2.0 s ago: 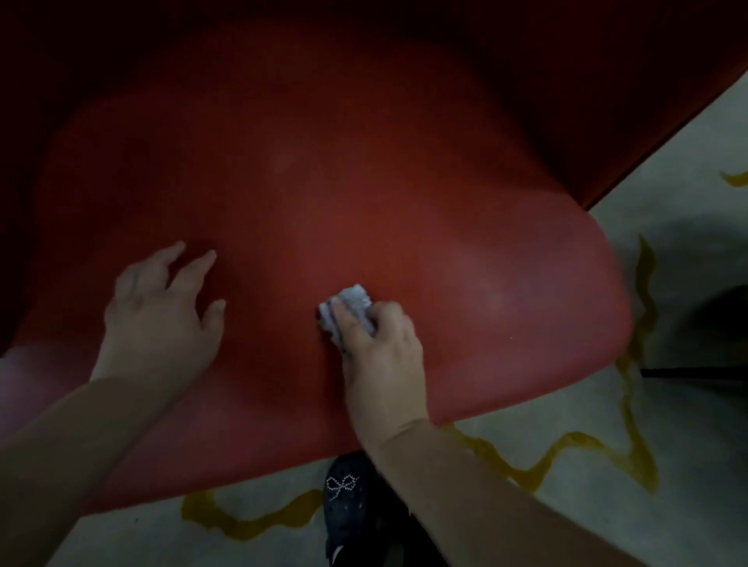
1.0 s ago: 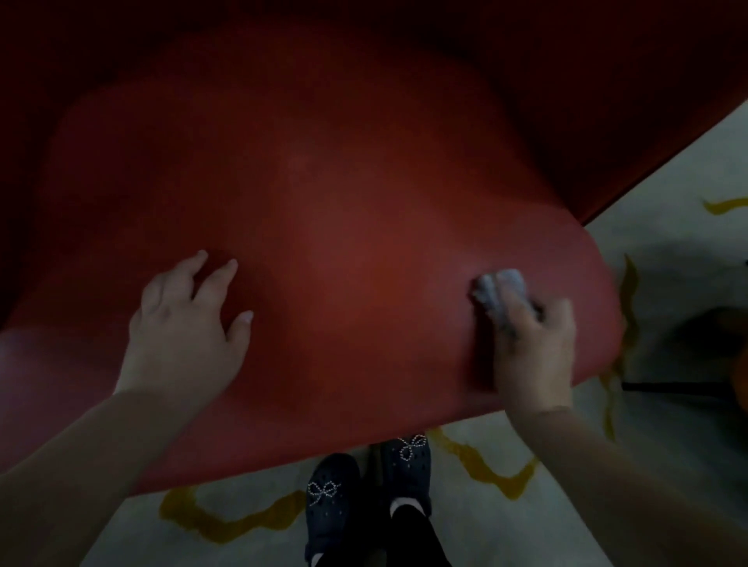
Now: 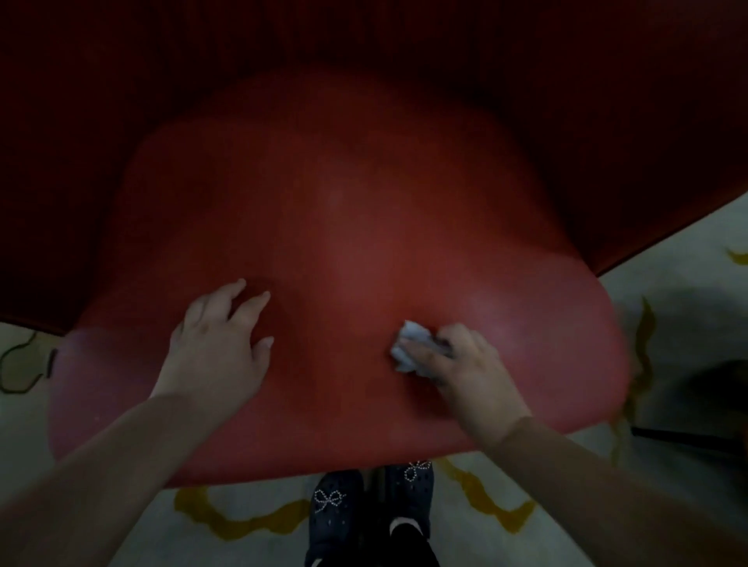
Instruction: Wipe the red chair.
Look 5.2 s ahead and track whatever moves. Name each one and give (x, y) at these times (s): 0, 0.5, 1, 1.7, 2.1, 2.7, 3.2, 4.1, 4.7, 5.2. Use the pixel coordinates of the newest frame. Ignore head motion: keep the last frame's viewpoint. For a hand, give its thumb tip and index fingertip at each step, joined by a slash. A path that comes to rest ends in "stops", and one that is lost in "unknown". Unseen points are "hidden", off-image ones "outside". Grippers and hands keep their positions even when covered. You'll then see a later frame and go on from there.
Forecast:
gray cleaning cloth: (417, 350) (518, 238) outside hidden hidden outside outside outside outside outside
left hand: (268, 341)/(261, 292) (179, 336)/(162, 256) unknown
right hand: (424, 367)/(402, 343) (511, 249)/(517, 188) unknown

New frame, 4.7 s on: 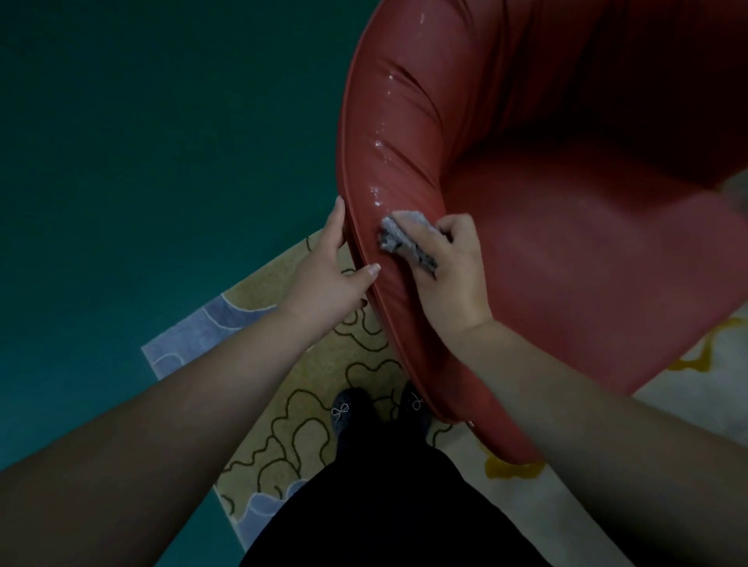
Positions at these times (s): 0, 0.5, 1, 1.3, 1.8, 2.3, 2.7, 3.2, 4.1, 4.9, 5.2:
gray cleaning cloth: (407, 238) (398, 243) (392, 195) (376, 193) (380, 138) (399, 72) (402, 63) (413, 65) outside outside outside
left hand: (379, 263)/(336, 191) (356, 218)/(327, 149) (352, 157)/(330, 115) (350, 139)/(339, 91) (347, 124)/(345, 82) (366, 69)/(355, 44) (368, 79)/(376, 30) (388, 21)/outside outside outside outside
right hand: (412, 254)/(400, 212) (403, 261)/(385, 218) (394, 212)/(382, 164) (378, 220)/(366, 167) (380, 150)/(376, 106) (400, 90)/(399, 41) (407, 80)/(402, 31) (402, 71)/(416, 35) outside outside outside

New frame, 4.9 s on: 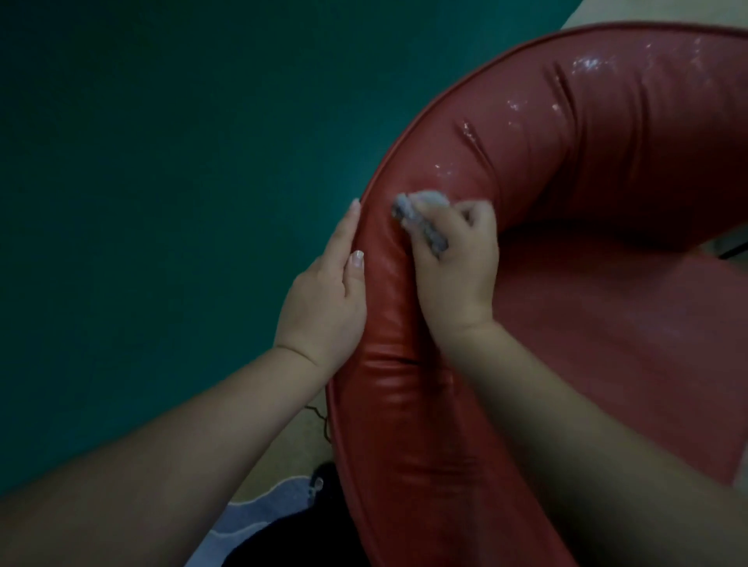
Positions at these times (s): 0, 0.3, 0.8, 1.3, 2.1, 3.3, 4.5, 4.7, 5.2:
gray cleaning cloth: (421, 217) (446, 151) (469, 138) (469, 162) (479, 154) (575, 84) (614, 65) (609, 80) (626, 74)
left hand: (359, 254)/(358, 198) (379, 203)/(385, 150) (403, 161)/(410, 113) (445, 102)/(454, 82) (448, 103)/(456, 81) (538, 46)/(544, 55) (593, 33)/(585, 50) (593, 32)/(588, 47) (607, 32)/outside
right hand: (409, 220)/(416, 202) (436, 155)/(447, 137) (460, 140)/(473, 125) (454, 166)/(468, 142) (471, 158)/(482, 136) (564, 87)/(581, 72) (625, 58)/(661, 45) (604, 67)/(641, 68) (623, 62)/(653, 61)

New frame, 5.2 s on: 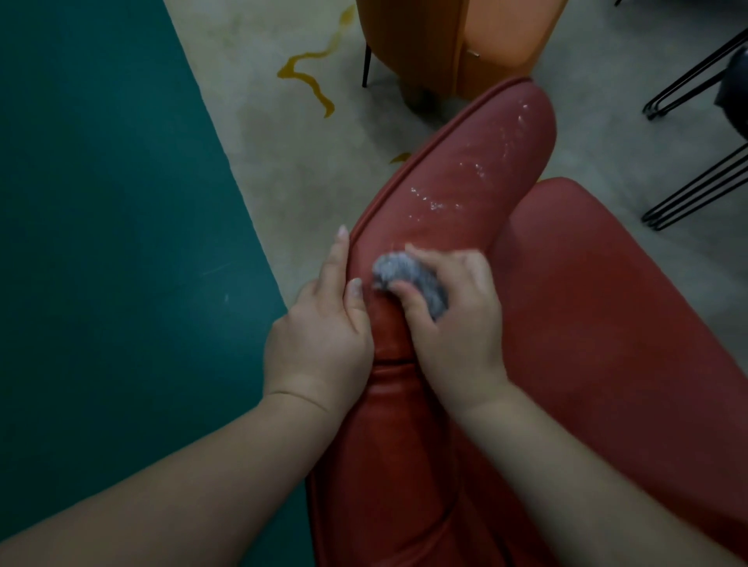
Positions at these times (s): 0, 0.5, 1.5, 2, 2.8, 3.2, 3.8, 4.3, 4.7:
gray cleaning cloth: (409, 281) (403, 218) (381, 258) (412, 263) (428, 223) (480, 191) (497, 128) (529, 74) (506, 92)
left hand: (357, 279)/(342, 219) (336, 283)/(339, 236) (328, 284)/(334, 247) (372, 289)/(352, 223) (385, 283)/(353, 214) (440, 175)/(435, 116) (448, 163)/(447, 101) (451, 155)/(446, 97) (456, 163)/(451, 104)
right hand: (396, 277)/(411, 246) (397, 223)/(403, 196) (378, 264)/(374, 250) (403, 265)/(405, 243) (424, 223)/(429, 203) (477, 189)/(487, 174) (492, 125)/(503, 111) (528, 64)/(533, 59) (505, 85)/(510, 73)

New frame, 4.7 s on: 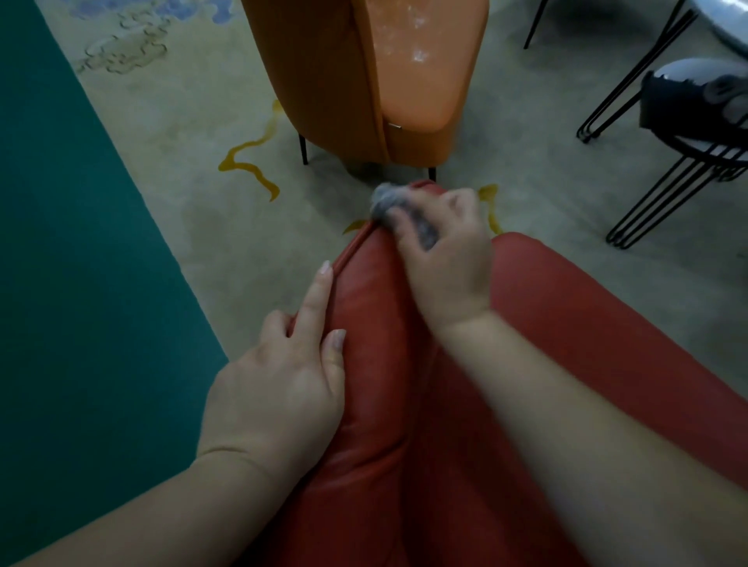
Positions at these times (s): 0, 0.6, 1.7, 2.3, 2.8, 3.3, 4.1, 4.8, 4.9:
gray cleaning cloth: (401, 210) (416, 218) (356, 401) (324, 505) outside outside (83, 311) (236, 74) (249, 44)
left hand: (343, 331)/(328, 255) (345, 332)/(327, 256) (311, 313)/(315, 260) (250, 465)/(241, 390) outside/(210, 524) outside outside (95, 52)/(132, 43) (114, 27)/(150, 22)
right hand: (396, 206)/(400, 189) (413, 214)/(418, 198) (346, 407)/(351, 376) (314, 521)/(317, 480) outside outside (60, 232)/(105, 242) (223, 25)/(262, 43) (238, 3)/(277, 14)

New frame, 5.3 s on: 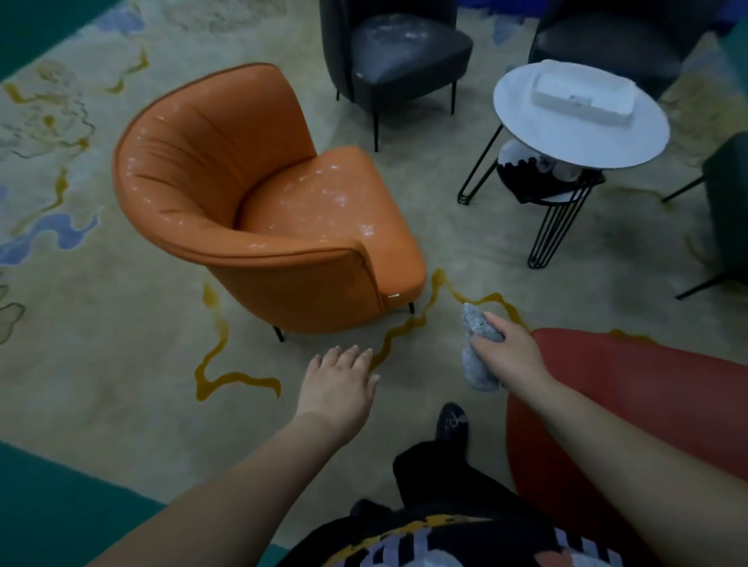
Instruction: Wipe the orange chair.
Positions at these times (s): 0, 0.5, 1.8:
gray cleaning cloth: (479, 346) (476, 232) (353, 120)
left hand: (376, 370)/(370, 341) (389, 243)/(377, 231) (352, 121)/(343, 122)
right hand: (475, 336)/(475, 310) (469, 225)/(469, 204) (369, 119)/(347, 115)

